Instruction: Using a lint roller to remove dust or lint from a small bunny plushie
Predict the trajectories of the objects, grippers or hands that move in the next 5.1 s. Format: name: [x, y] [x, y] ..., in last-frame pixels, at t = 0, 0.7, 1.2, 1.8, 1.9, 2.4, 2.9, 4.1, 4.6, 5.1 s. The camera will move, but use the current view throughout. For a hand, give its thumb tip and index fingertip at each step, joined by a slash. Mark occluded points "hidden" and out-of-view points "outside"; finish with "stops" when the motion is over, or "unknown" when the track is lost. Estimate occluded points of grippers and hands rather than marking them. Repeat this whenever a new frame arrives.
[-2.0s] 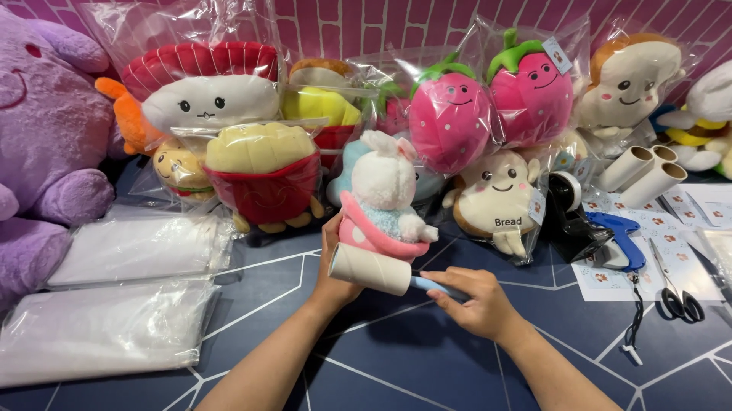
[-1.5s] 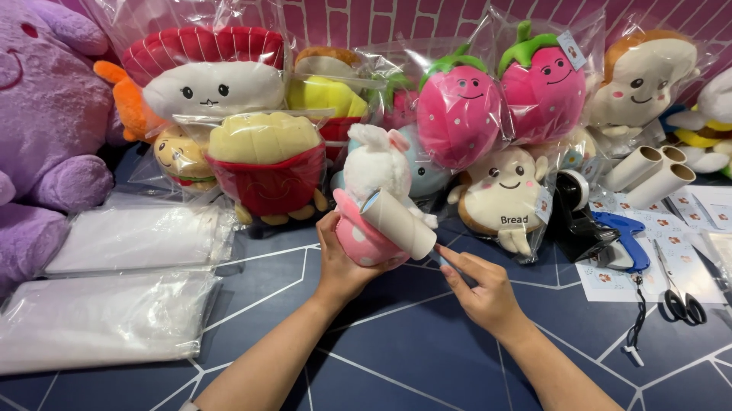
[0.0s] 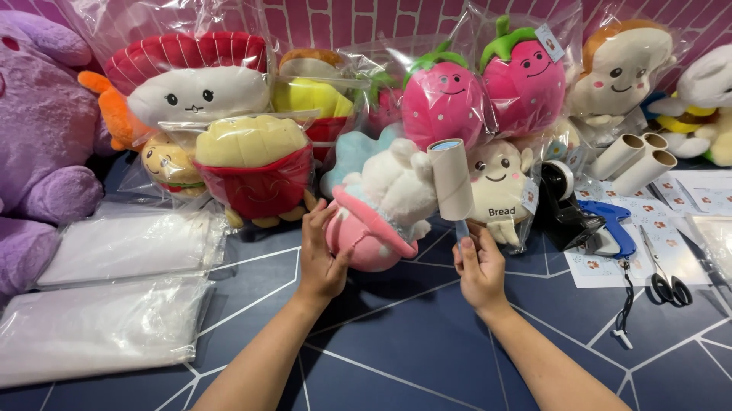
white bunny plushie in pink cup: [380, 211] [372, 213] [372, 214] [364, 206] [366, 206] [369, 204] [369, 210] [388, 217] [388, 223] [384, 219]
lint roller with blue handle: [453, 190] [452, 184] [396, 187] [426, 204] [435, 172] [393, 222] [404, 203] [389, 229] [441, 160] [421, 175]
left hand: [353, 251]/[336, 209] [354, 245]/[326, 214] [367, 248]/[327, 197] [359, 237]/[329, 196] [357, 239]/[329, 197] [353, 239]/[330, 200] [359, 246]/[331, 199] [365, 262]/[339, 201] [371, 260]/[344, 202] [370, 254]/[340, 200]
right hand: [469, 236]/[455, 225] [476, 228]/[463, 218] [440, 213]/[436, 192] [479, 223]/[467, 210] [480, 200]/[469, 185] [436, 231]/[427, 227] [441, 215]/[437, 220] [457, 260]/[426, 238] [491, 207]/[476, 180] [477, 218]/[457, 191]

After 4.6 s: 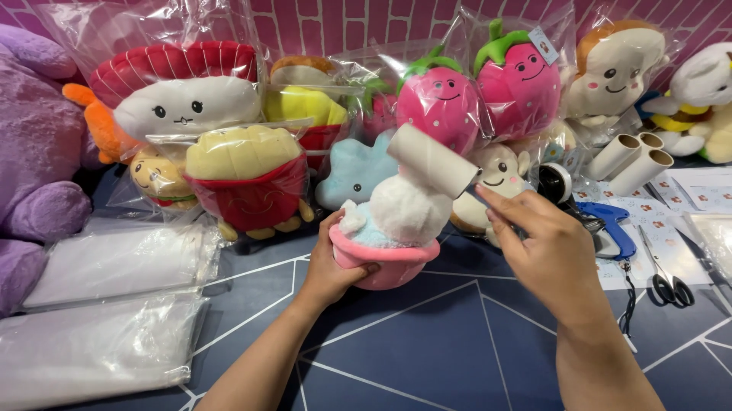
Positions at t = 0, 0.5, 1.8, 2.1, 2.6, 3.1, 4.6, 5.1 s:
white bunny plushie in pink cup: [389, 232] [385, 227] [374, 219] [373, 220] [379, 228] [373, 213] [363, 217] [362, 210]
lint roller with blue handle: [443, 168] [422, 183] [439, 146] [443, 156] [411, 199] [396, 234] [428, 174] [383, 229]
left hand: [373, 270]/[343, 211] [371, 264]/[340, 209] [352, 259]/[334, 216] [355, 257]/[328, 221] [370, 268]/[331, 229] [362, 258]/[329, 223] [348, 254]/[319, 220] [350, 251]/[322, 221]
right hand: [495, 214]/[479, 187] [480, 226]/[460, 198] [470, 179]/[470, 175] [483, 190]/[491, 163] [465, 222]/[458, 210] [450, 239]/[443, 230] [473, 202]/[464, 193] [437, 236]/[430, 231]

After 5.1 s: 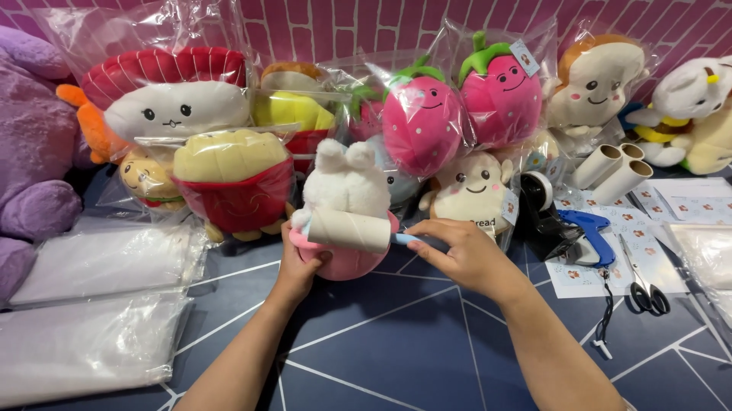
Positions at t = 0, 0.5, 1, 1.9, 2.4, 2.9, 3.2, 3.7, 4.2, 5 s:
white bunny plushie in pink cup: [345, 213] [348, 218] [359, 228] [363, 228] [367, 222] [338, 206] [341, 207] [324, 199] [320, 195] [336, 199]
lint roller with blue handle: [360, 232] [372, 217] [384, 195] [384, 190] [356, 240] [413, 172] [367, 216] [371, 226] [346, 267] [377, 223]
left hand: [333, 254]/[306, 224] [340, 258]/[309, 225] [351, 265]/[316, 224] [362, 268]/[320, 229] [357, 267]/[318, 225] [317, 241]/[300, 220] [323, 242]/[308, 222] [283, 218]/[295, 203] [298, 207]/[322, 183] [294, 225]/[302, 209]
right hand: [412, 240]/[407, 235] [422, 237]/[414, 223] [440, 240]/[420, 211] [434, 235]/[419, 214] [412, 262]/[393, 250] [448, 201]/[445, 216] [405, 232]/[410, 246] [411, 236]/[416, 249] [384, 268]/[392, 272] [417, 232]/[418, 243]

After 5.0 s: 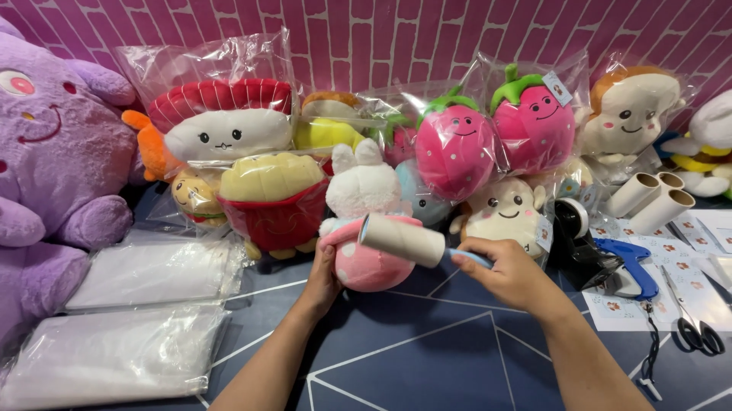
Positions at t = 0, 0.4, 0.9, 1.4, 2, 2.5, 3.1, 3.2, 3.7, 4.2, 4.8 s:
white bunny plushie in pink cup: [369, 220] [372, 224] [380, 222] [386, 224] [389, 226] [391, 226] [368, 217] [362, 226] [354, 214] [392, 241] [389, 269]
lint roller with blue handle: [414, 244] [415, 231] [396, 277] [410, 269] [396, 275] [392, 284] [411, 270] [411, 249] [396, 284] [472, 220] [415, 239]
left hand: [329, 245]/[335, 229] [344, 250]/[335, 224] [337, 246]/[344, 222] [345, 251]/[342, 249] [350, 251]/[345, 251] [348, 250]/[342, 250] [316, 240]/[343, 233] [316, 242]/[345, 227] [325, 242]/[330, 217] [345, 277]/[351, 290] [332, 260]/[346, 284]
right hand: [455, 255]/[455, 266] [450, 245]/[460, 264] [438, 284]/[454, 297] [460, 279]/[456, 279] [446, 286]/[447, 289] [442, 289]/[446, 292] [446, 272]/[456, 278] [443, 257]/[448, 269] [425, 286]/[436, 288] [457, 259]/[454, 274] [462, 253]/[453, 259]

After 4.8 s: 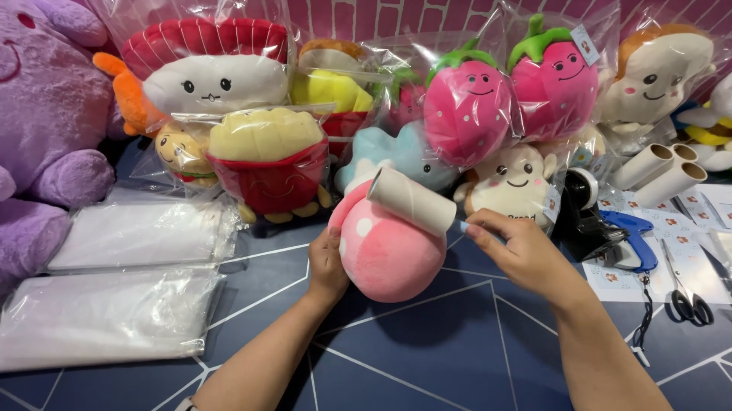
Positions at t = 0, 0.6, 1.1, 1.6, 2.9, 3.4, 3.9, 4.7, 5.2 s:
white bunny plushie in pink cup: [390, 236] [383, 224] [392, 247] [394, 249] [371, 233] [372, 234] [385, 235] [398, 250] [403, 251]
lint roller with blue handle: [421, 207] [401, 285] [424, 244] [414, 264] [377, 307] [406, 229] [403, 267] [413, 256] [404, 316]
left hand: [331, 225]/[345, 250] [324, 224]/[344, 236] [342, 229]/[350, 254] [341, 232]/[359, 249] [331, 227]/[349, 228] [340, 234]/[343, 239] [345, 235]/[351, 248] [353, 237]/[351, 262] [359, 242]/[346, 267]
right hand: [472, 222]/[460, 229] [470, 298]/[460, 282] [493, 291]/[468, 261] [488, 306]/[458, 276] [430, 308]/[419, 303] [453, 253]/[430, 249] [454, 290]/[464, 290] [466, 288]/[479, 285] [459, 322]/[460, 319]

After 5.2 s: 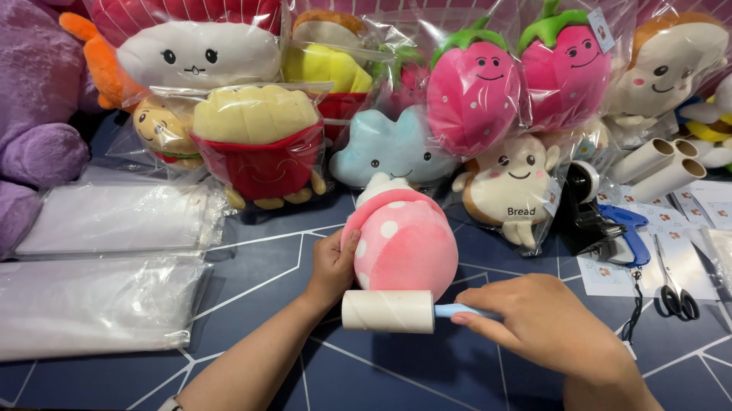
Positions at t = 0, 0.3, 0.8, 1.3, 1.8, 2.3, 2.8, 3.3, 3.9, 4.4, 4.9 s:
white bunny plushie in pink cup: [400, 242] [407, 252] [406, 247] [404, 246] [408, 250] [411, 214] [407, 205] [394, 201] [392, 202] [387, 199] [389, 196]
lint roller with blue handle: [401, 311] [448, 211] [418, 265] [431, 276] [461, 182] [451, 147] [468, 148] [467, 163] [462, 165] [507, 154] [425, 199]
left hand: [356, 232]/[341, 257] [364, 238]/[348, 261] [364, 234]/[350, 258] [363, 233]/[355, 259] [366, 247]/[361, 265] [359, 259]/[357, 253] [368, 241]/[344, 215] [376, 249]/[342, 186] [359, 236]/[342, 203] [356, 229]/[334, 201] [366, 233]/[335, 210]
right hand: [459, 318]/[459, 314] [495, 238]/[502, 242] [475, 285]/[471, 270] [484, 286]/[471, 276] [501, 207]/[500, 214] [469, 188]/[461, 211] [466, 187]/[458, 209] [451, 203]/[442, 207] [449, 202]/[445, 209] [520, 199]/[505, 219] [471, 216]/[471, 205]

